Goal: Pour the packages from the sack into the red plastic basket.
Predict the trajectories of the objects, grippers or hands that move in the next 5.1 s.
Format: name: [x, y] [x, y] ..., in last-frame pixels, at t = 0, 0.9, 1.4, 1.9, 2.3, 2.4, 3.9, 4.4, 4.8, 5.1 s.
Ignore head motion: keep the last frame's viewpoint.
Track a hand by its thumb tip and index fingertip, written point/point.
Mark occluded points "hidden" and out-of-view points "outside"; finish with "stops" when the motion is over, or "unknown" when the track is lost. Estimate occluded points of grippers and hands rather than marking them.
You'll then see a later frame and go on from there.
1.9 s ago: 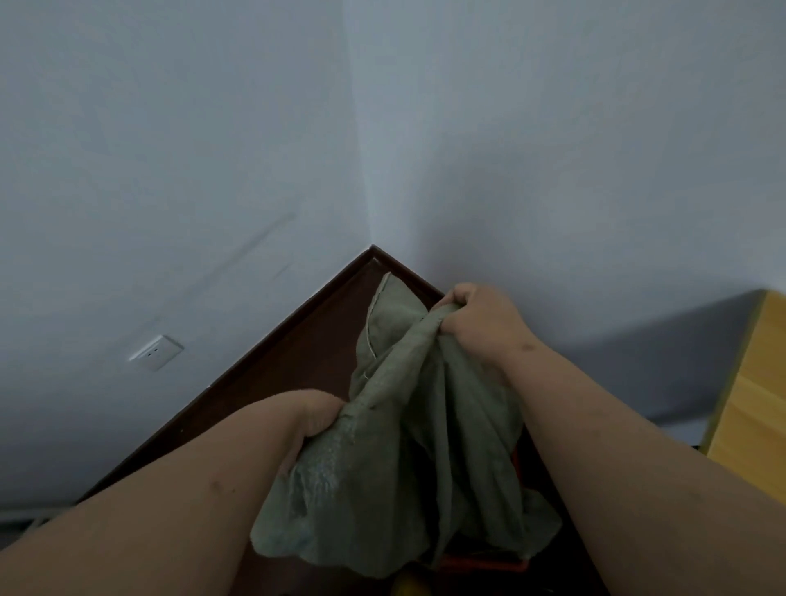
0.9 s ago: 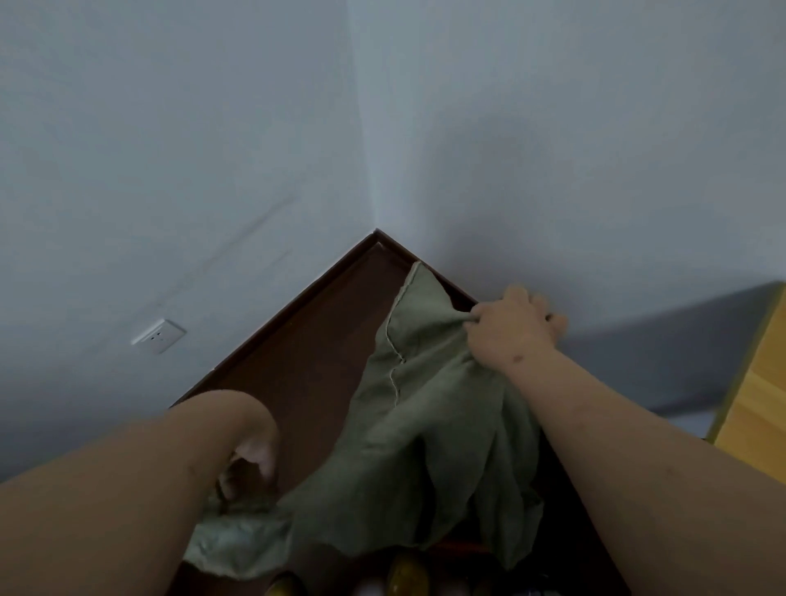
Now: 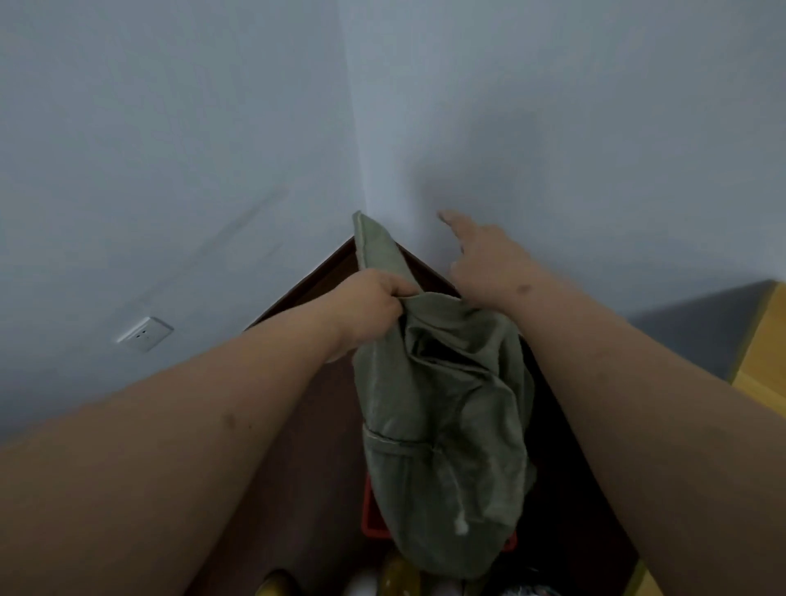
green woven sack: [442, 412] [401, 384] [437, 403] [433, 390] [442, 350] [439, 338] [489, 307] [463, 284] [394, 302] [308, 315]
left hand: [396, 307]/[432, 307] [331, 258]/[348, 271] [458, 284]/[427, 254] [309, 259]/[308, 252] [312, 128]/[310, 137] [306, 73]/[301, 88] outside unknown
right hand: [454, 263]/[438, 211] [448, 238]/[456, 253] [541, 322]/[557, 327] [535, 213]/[548, 230] [565, 152]/[569, 114] [596, 100]/[591, 53] unknown

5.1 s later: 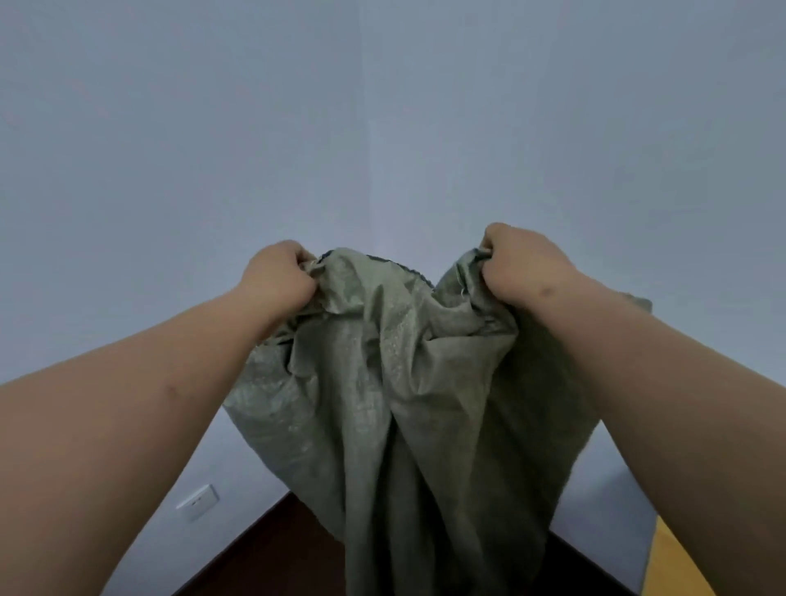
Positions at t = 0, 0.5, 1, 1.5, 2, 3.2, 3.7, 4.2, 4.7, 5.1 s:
green woven sack: [415, 412] [352, 397] [273, 427] [183, 338] [151, 396] [182, 422] [162, 318] [174, 362] [154, 457] [163, 361]
left hand: [309, 279]/[320, 269] [153, 269]/[149, 260] [178, 284]/[177, 294] outside [13, 161]/[11, 178] outside outside outside [140, 333]/[135, 294] [37, 244]/[32, 224]
right hand: [492, 255]/[485, 251] [479, 230]/[483, 225] [315, 211]/[319, 208] [119, 74]/[132, 56] [149, 285]/[175, 237] [259, 292]/[255, 281] [153, 140]/[118, 114] [169, 208]/[155, 201] [166, 255]/[161, 253] [90, 200]/[77, 175]

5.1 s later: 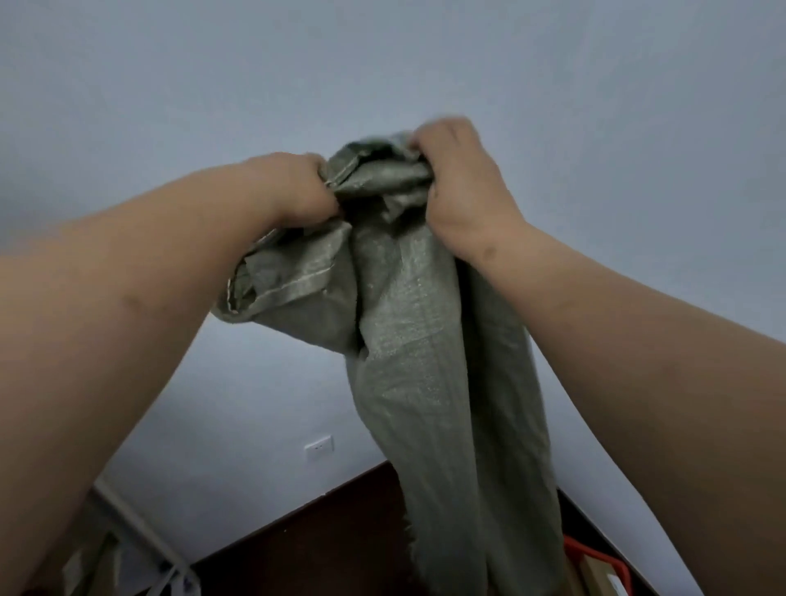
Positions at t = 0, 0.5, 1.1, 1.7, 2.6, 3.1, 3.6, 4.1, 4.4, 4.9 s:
green woven sack: [424, 338] [361, 412] [363, 464] [407, 438] [409, 462] [406, 458] [400, 453] [405, 456] [391, 449] [415, 437]
left hand: [343, 207]/[328, 186] [315, 300]/[304, 314] [324, 319]/[343, 321] [379, 330]/[374, 338] [359, 370]/[355, 359] [384, 343]/[366, 302] [333, 358]/[348, 356] [369, 387]/[384, 330] [354, 361]/[354, 352] [360, 371]/[359, 317]
right hand: [426, 174]/[407, 147] [415, 263]/[393, 258] [346, 359]/[375, 308] [432, 332]/[433, 318] [414, 370]/[420, 349] [403, 371]/[400, 347] [388, 393]/[385, 329] [408, 376]/[405, 373] [385, 415]/[374, 317] [416, 371]/[408, 362]

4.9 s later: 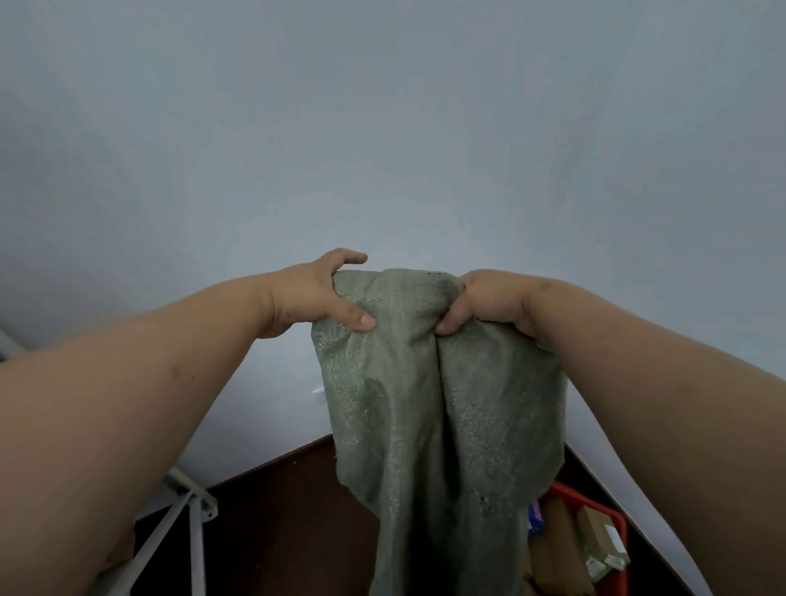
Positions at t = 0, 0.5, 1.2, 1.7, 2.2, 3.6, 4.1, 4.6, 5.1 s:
green woven sack: [436, 412] [421, 430] [453, 392] [454, 440] [424, 443] [440, 342] [470, 412] [456, 468] [442, 438]
left hand: [374, 333]/[374, 267] [381, 280]/[370, 279] [413, 320]/[371, 190] [367, 314]/[381, 303] [401, 298]/[358, 253] [474, 310]/[453, 265] [437, 297]/[352, 247] [393, 321]/[390, 309] [367, 306]/[329, 276]
right hand: [441, 336]/[431, 325] [424, 367]/[423, 288] [475, 309]/[475, 283] [447, 360]/[444, 272] [480, 345]/[485, 312] [491, 277]/[502, 266] [461, 339]/[447, 314] [440, 360]/[459, 291] [490, 359]/[459, 315]

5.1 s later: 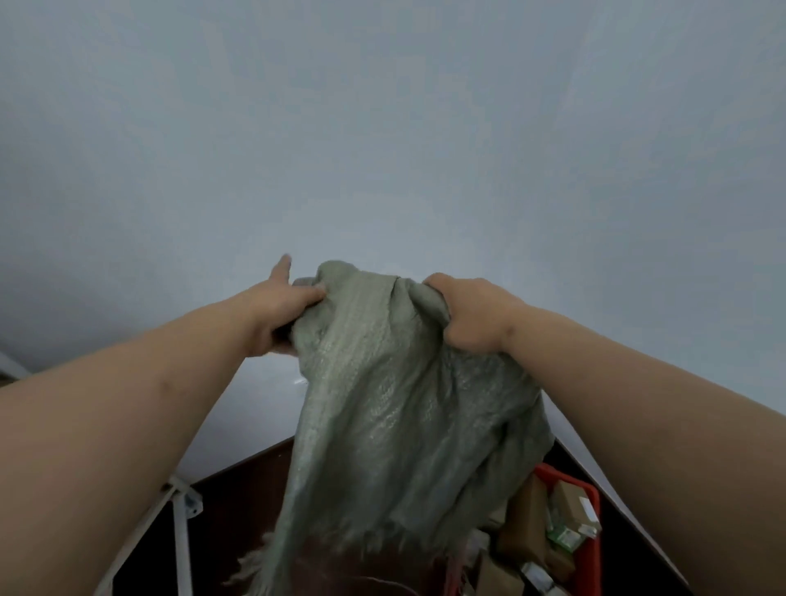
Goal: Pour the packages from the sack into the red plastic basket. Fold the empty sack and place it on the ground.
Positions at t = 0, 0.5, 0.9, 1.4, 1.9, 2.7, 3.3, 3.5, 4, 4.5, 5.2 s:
green woven sack: [405, 406] [414, 408] [389, 412] [353, 362] [335, 376] [319, 362] [398, 332] [390, 335] [376, 331] [392, 314] [394, 333]
left hand: [331, 282]/[295, 257] [343, 325]/[374, 257] [318, 319]/[319, 311] [302, 325]/[308, 313] [304, 359]/[311, 252] [297, 331]/[313, 342] [371, 340]/[377, 263] [352, 315]/[367, 269] [354, 310]/[368, 316] [340, 275]/[344, 258] [402, 327]/[396, 330]
right hand: [448, 329]/[420, 290] [435, 331]/[420, 288] [420, 402]/[401, 278] [406, 316]/[388, 279] [386, 324]/[377, 310] [370, 333]/[354, 273] [427, 306]/[423, 292] [416, 317]/[415, 271] [402, 335]/[400, 277] [424, 295]/[421, 272] [384, 352]/[396, 322]

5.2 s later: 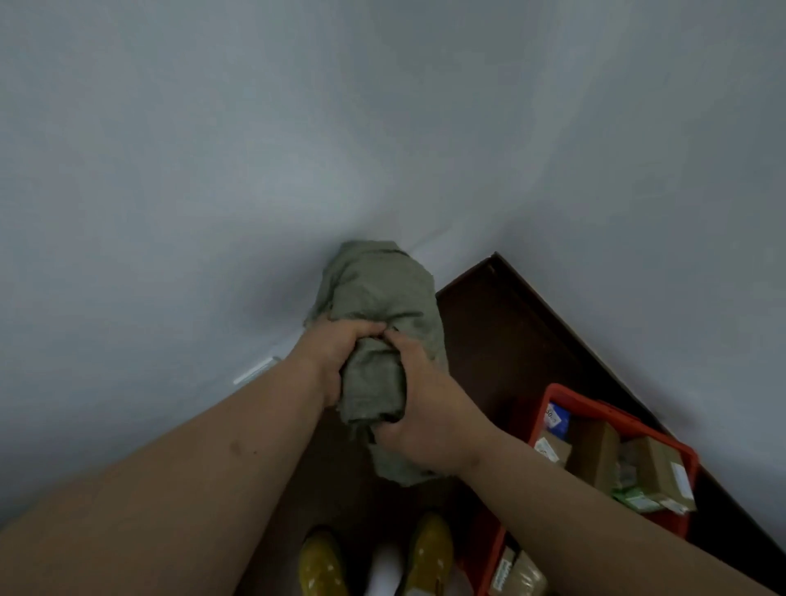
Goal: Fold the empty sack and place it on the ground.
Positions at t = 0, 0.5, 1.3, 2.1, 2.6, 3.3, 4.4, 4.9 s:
green woven sack: [381, 344] [404, 407] [373, 385] [363, 378] stops
left hand: [395, 327]/[384, 320] [400, 391]/[393, 360] [370, 371]/[352, 345] [359, 400]/[353, 369] [369, 423]/[361, 388] outside/[398, 522] outside outside
right hand: [362, 416]/[380, 325] [422, 411]/[424, 392] [376, 380]/[389, 374] [379, 385]/[383, 385] [405, 433]/[411, 435] outside outside outside

